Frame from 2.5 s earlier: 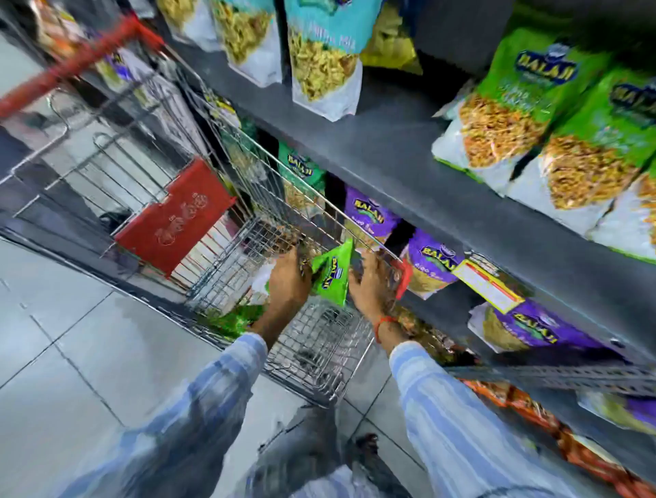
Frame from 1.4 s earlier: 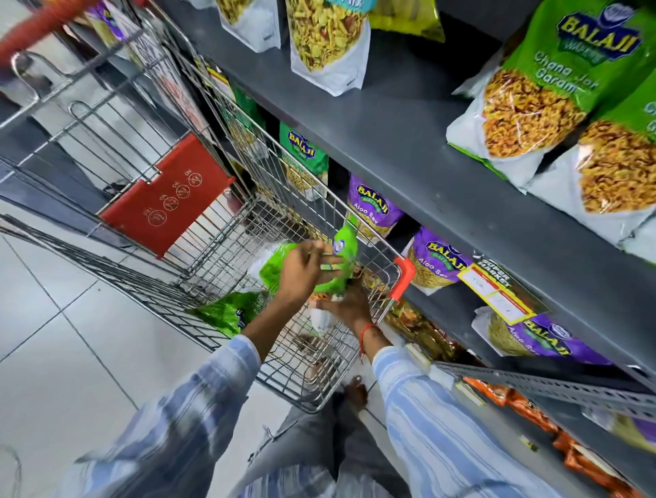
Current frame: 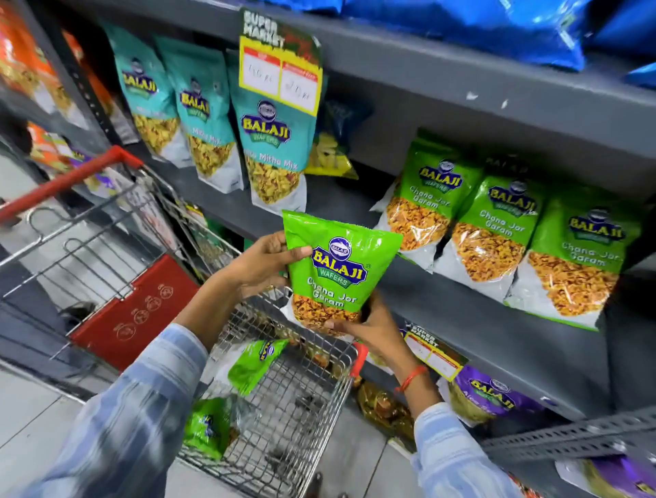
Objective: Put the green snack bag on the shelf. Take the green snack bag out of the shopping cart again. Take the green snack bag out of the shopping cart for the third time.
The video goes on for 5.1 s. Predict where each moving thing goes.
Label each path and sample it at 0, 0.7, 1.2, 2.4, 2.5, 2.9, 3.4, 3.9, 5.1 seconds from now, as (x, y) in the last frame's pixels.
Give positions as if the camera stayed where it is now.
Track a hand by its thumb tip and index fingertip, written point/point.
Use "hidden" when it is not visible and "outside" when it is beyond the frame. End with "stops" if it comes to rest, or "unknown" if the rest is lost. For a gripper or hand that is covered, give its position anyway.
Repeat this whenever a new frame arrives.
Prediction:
green Balaji snack bag: (332, 275) (383, 203) (375, 208) stops
green Balaji snack bag: (246, 367) (246, 367) (255, 358) (363, 277) (405, 264) (467, 232) (472, 229) stops
green Balaji snack bag: (212, 426) (212, 426) (212, 426) (212, 426) (212, 426) (212, 426) (212, 426) (202, 420) (294, 331)
left hand: (312, 250)/(322, 241) (357, 243)/(352, 217) (268, 373)/(251, 352) (334, 296)/(331, 253) (357, 310)/(357, 276) (421, 265)/(412, 254) (302, 331)/(300, 322) (191, 412)/(175, 414) (273, 292)/(282, 301)
right hand: (330, 325)/(346, 290) (375, 260)/(397, 239) (289, 339)/(294, 322) (356, 324)/(370, 299) (383, 308)/(400, 288) (455, 266)/(468, 258) (362, 311)/(383, 296) (241, 401)/(252, 385) (306, 363)/(314, 335)

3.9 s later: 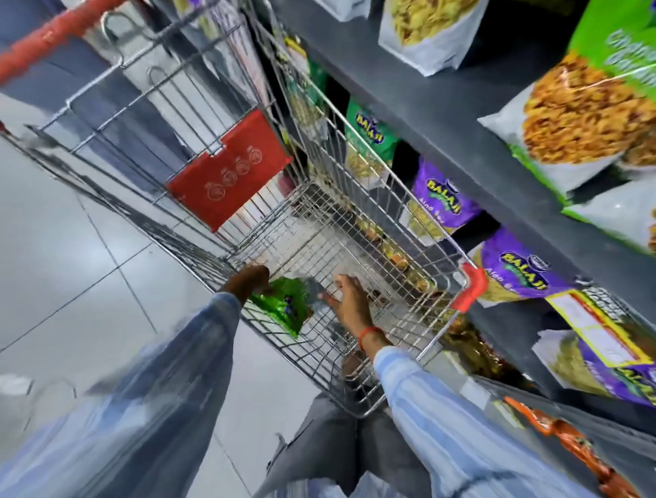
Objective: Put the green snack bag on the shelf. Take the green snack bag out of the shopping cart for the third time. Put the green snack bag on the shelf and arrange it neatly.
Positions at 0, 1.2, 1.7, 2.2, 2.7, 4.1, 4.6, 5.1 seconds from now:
green Balaji snack bag: (625, 214) (625, 214) (625, 214) (625, 214) (625, 214) (625, 214) (625, 214) outside
green Balaji snack bag: (283, 303) (433, 263) outside outside outside outside outside outside
left hand: (272, 288)/(258, 284) (396, 191)/(405, 207) outside outside outside outside outside outside
right hand: (322, 295)/(333, 281) (411, 288)/(426, 255) outside outside outside outside outside outside

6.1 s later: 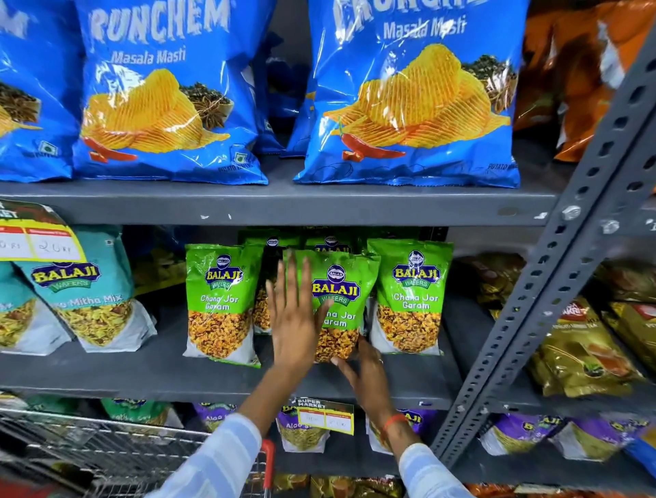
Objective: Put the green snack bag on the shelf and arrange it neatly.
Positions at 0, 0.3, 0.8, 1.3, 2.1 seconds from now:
green Balaji snack bag: (220, 302) (220, 302) (220, 302) (222, 300) (240, 303)
left hand: (330, 303)/(301, 267) (319, 332)/(291, 304) (323, 330)/(293, 306) (206, 315)/(181, 315) (225, 322)/(205, 317)
right hand: (333, 357)/(348, 332) (333, 350)/(353, 319) (337, 344)/(364, 320) (243, 345)/(256, 321) (258, 343)/(268, 319)

